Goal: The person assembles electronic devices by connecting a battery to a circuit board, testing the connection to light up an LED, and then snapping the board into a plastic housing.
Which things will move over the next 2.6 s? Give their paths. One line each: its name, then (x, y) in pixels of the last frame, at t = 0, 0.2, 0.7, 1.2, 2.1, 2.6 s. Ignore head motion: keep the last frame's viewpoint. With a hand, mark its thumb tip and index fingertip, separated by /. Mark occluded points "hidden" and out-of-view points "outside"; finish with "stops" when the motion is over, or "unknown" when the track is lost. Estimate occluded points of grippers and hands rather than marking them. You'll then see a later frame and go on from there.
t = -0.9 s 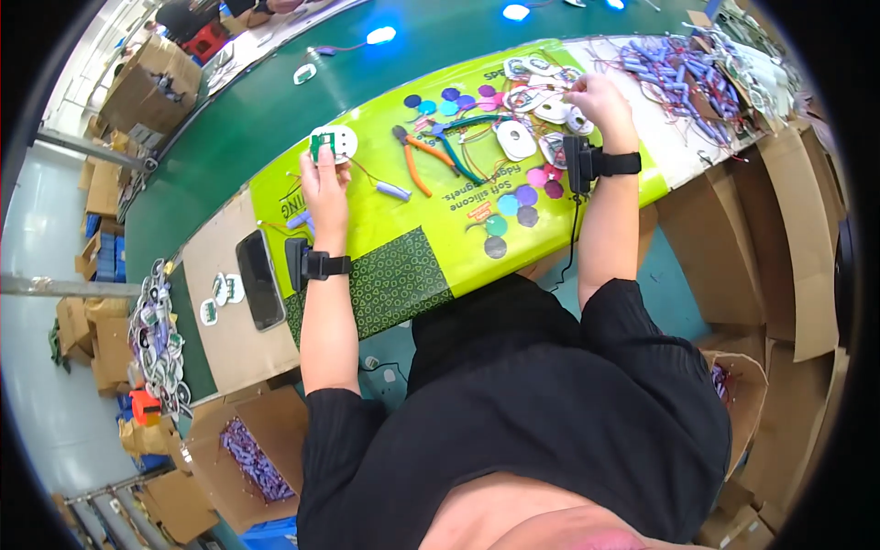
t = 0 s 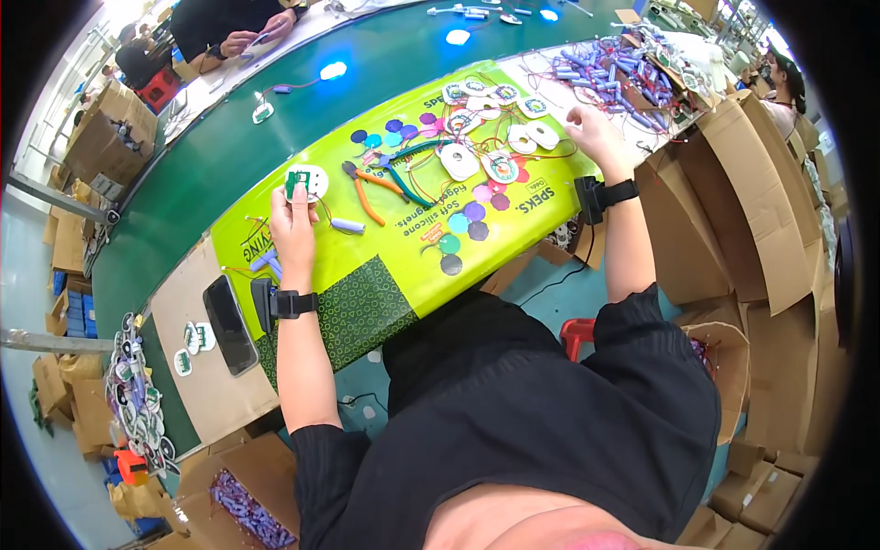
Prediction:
white round housing with green circuit board: (307, 183) (306, 183) (308, 190) (320, 201) (307, 192) (300, 187)
white oval module with wire lead: (542, 135) (539, 134) (557, 62) (371, 33) (337, 192) (347, 189)
left hand: (300, 187)/(304, 189) (298, 187)/(302, 191) (299, 189)/(299, 182) (305, 189)/(322, 182) (318, 189)/(323, 193) (288, 184)/(302, 178)
right hand: (571, 129)/(571, 120) (567, 143)/(566, 133) (583, 57)/(576, 52) (376, 64)/(362, 58) (275, 158)/(287, 151) (311, 150)/(297, 148)

